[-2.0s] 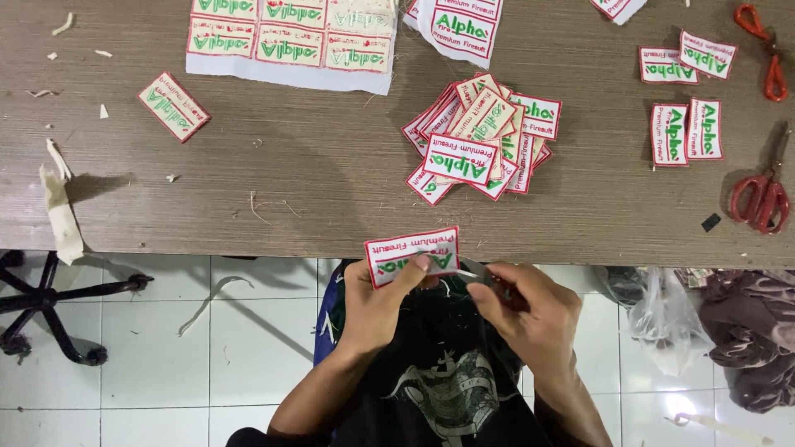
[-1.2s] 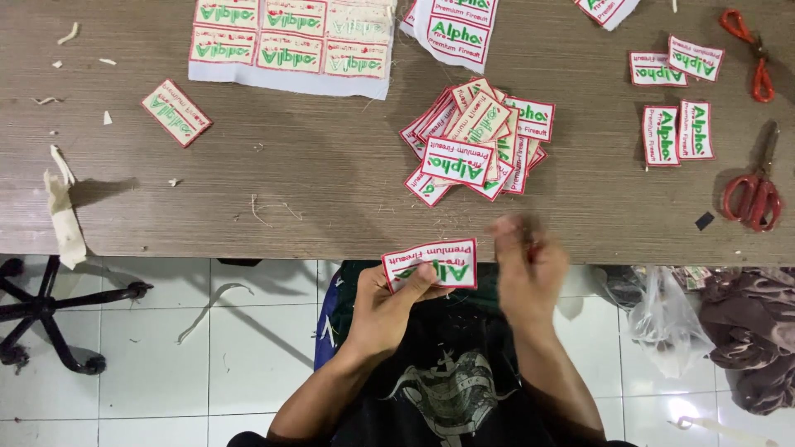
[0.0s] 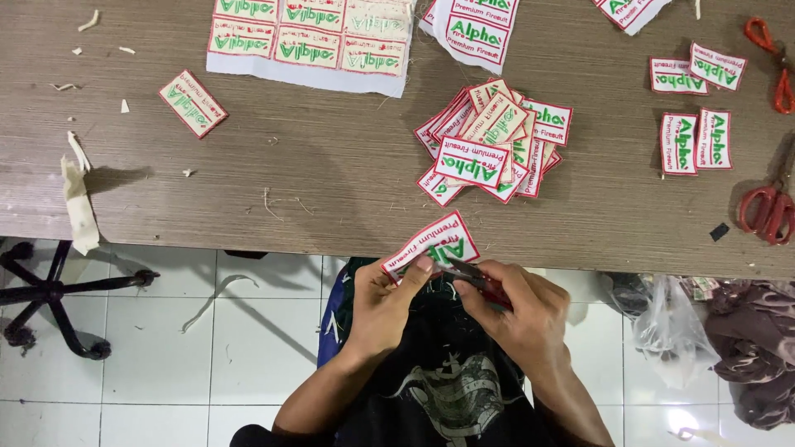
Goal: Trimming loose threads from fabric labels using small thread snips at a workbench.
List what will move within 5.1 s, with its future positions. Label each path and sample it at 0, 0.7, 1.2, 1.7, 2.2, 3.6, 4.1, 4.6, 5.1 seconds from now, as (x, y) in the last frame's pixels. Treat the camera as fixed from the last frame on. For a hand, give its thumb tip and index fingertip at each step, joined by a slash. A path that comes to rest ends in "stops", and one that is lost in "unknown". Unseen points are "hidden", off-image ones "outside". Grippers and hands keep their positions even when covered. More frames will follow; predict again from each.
white Alpha fabric label with red border: (431, 250) (430, 250) (436, 251) (439, 252) (454, 262) (476, 269) (445, 275) (443, 279) (438, 286)
small red-handled thread snips: (478, 281) (479, 277) (485, 296) (488, 330) (522, 265) (491, 270) (513, 264) (498, 262) (487, 267)
left hand: (429, 260)/(440, 249) (439, 253)/(448, 262) (443, 259)/(449, 258) (437, 259)/(445, 248) (335, 215)/(358, 208) (440, 264)/(448, 254) (440, 265)/(439, 248) (443, 269)/(458, 256) (445, 268)/(453, 265)
right hand: (460, 282)/(478, 269) (463, 276)/(481, 269) (455, 283)/(471, 264) (460, 352)/(466, 319) (488, 252)/(485, 265) (476, 278)/(494, 260) (501, 258)/(488, 245) (485, 262)/(509, 256) (474, 268)/(491, 262)

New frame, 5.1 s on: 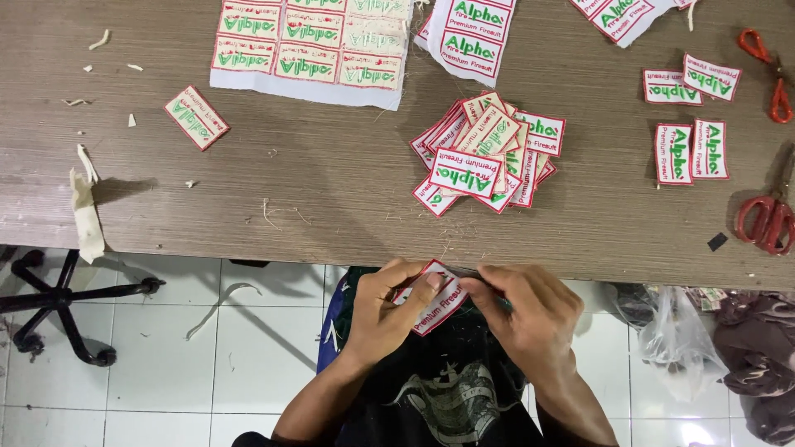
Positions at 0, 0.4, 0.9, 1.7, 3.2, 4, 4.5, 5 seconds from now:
white Alpha fabric label with red border: (430, 297) (430, 301) (437, 295) (446, 289) (449, 282) (448, 285) (446, 282) (447, 279)
left hand: (437, 278)/(446, 276) (435, 279)/(443, 278) (432, 276)/(437, 265) (430, 276)/(436, 275) (431, 278)/(430, 267) (427, 279)/(430, 267) stops

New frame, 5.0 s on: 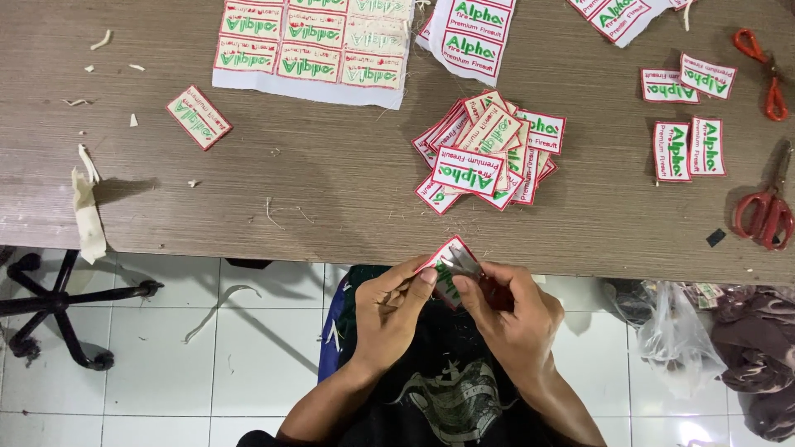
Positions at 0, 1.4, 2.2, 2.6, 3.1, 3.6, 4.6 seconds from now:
white Alpha fabric label with red border: (452, 274) (453, 281) (445, 295) (456, 277) (443, 291) (439, 301) (433, 301)
small red-handled thread snips: (481, 279) (474, 283) (492, 297) (504, 278) (498, 278) (494, 293) (501, 282)
left hand: (432, 275)/(439, 258) (434, 276)/(439, 264) (460, 282)/(446, 250) (453, 279)/(446, 257) (447, 279)/(438, 272) (438, 292)/(404, 290) (434, 289)/(403, 289)
right hand: (463, 282)/(485, 268) (464, 289)/(478, 277) (463, 288)/(466, 292) (475, 267)/(476, 280) (489, 282)/(502, 270) (474, 297)/(501, 278) (491, 284)/(509, 277)

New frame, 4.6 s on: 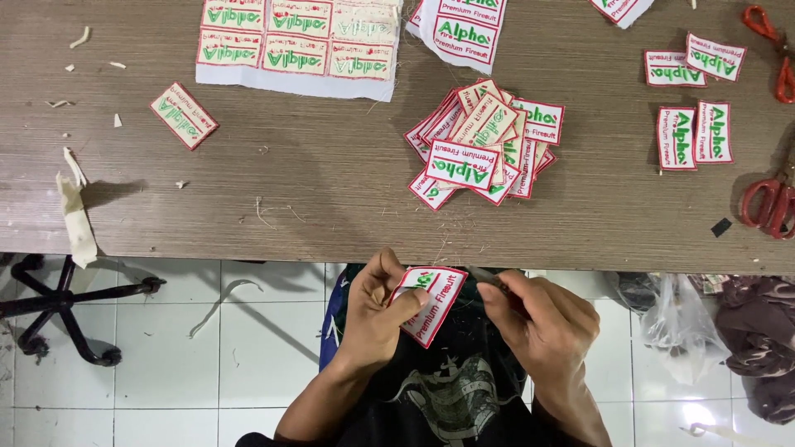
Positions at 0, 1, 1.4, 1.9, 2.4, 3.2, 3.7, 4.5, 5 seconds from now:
white Alpha fabric label with red border: (425, 303) (478, 247) (470, 249) (451, 237) (451, 244) (447, 245) (452, 255) (444, 259) (437, 266)
small red-handled thread snips: (494, 284) (549, 255) (544, 254) (479, 272) (474, 279) (470, 282) (506, 259) (488, 279) (484, 281)
left hand: (427, 291)/(394, 291) (450, 281)/(443, 263) (455, 270)/(452, 255) (438, 264)/(437, 251) (439, 273)/(424, 239) (435, 273)/(419, 236) (455, 280)/(448, 256) (436, 270)/(442, 260) (445, 279)/(443, 256)
right hand: (484, 286)/(502, 278) (524, 241)/(514, 256) (527, 253)/(534, 236) (473, 285)/(499, 269) (471, 288)/(487, 279) (464, 291)/(480, 280) (461, 255)/(463, 256) (474, 284)/(497, 266) (474, 286)/(481, 269)

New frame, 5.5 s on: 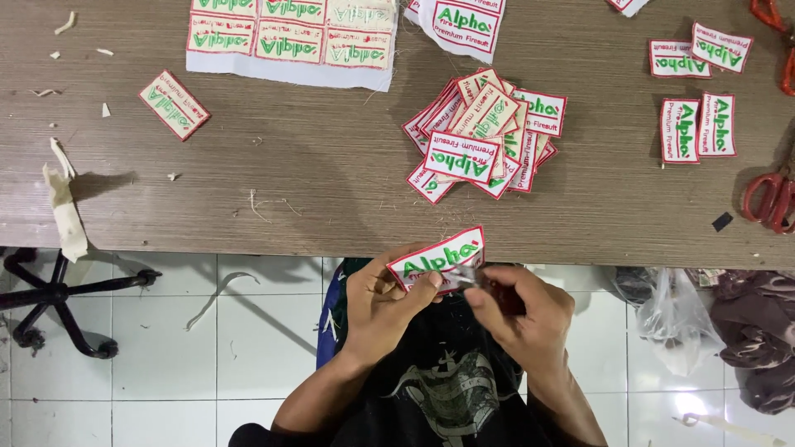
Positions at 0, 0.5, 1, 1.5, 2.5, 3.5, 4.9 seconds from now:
white Alpha fabric label with red border: (437, 263) (437, 264) (436, 265) (442, 269) (422, 270) (418, 273) (424, 277)
small red-handled thread snips: (478, 281) (476, 283) (485, 278) (481, 276) (477, 280) (489, 295) (495, 277)
left hand: (439, 278)/(431, 252) (437, 278)/(435, 257) (433, 276)/(436, 265) (445, 278)/(441, 260) (434, 277)/(424, 267) (428, 277)/(415, 262) (440, 288)/(429, 258)
right hand: (474, 290)/(488, 274) (467, 291)/(486, 279) (475, 285)/(501, 272) (468, 287)/(492, 271) (463, 290)/(485, 275) (456, 308)/(487, 278) (488, 273)/(496, 271)

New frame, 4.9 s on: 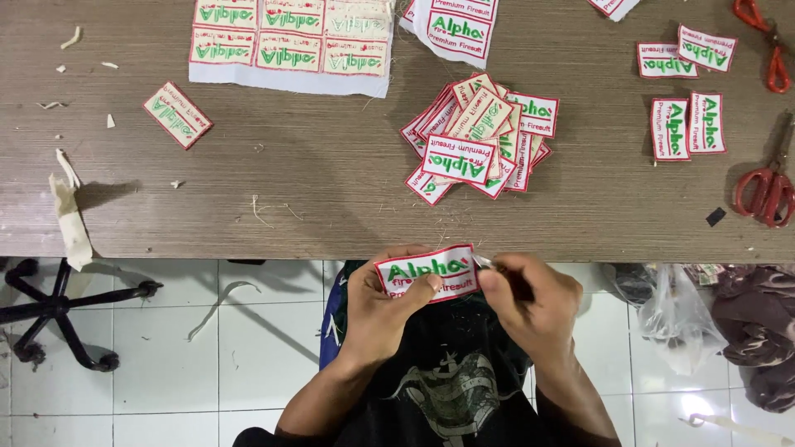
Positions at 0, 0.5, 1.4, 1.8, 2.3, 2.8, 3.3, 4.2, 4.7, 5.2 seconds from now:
white Alpha fabric label with red border: (425, 274) (420, 275) (418, 284) (417, 287) (416, 284) (429, 284) (450, 265) (436, 249) (433, 247) (437, 252)
small red-handled thread snips: (494, 272) (499, 262) (493, 286) (485, 284) (478, 285) (513, 277) (546, 247) (480, 274) (477, 276) (490, 275)
left hand: (441, 285)/(429, 256) (434, 280)/(425, 261) (427, 285)/(412, 285) (439, 290)/(413, 295) (436, 283)/(407, 272) (447, 287)/(423, 271) (370, 247)/(398, 237) (431, 271)/(431, 254) (432, 269)/(430, 263) (434, 272)/(429, 269)
right hand: (487, 268)/(495, 266) (500, 257)/(504, 249) (477, 286)/(502, 276) (468, 289)/(496, 277) (465, 294)/(490, 282) (448, 293)/(503, 273) (487, 249)/(519, 258) (468, 281)/(491, 276) (467, 289)/(480, 274) (482, 274)/(487, 276)

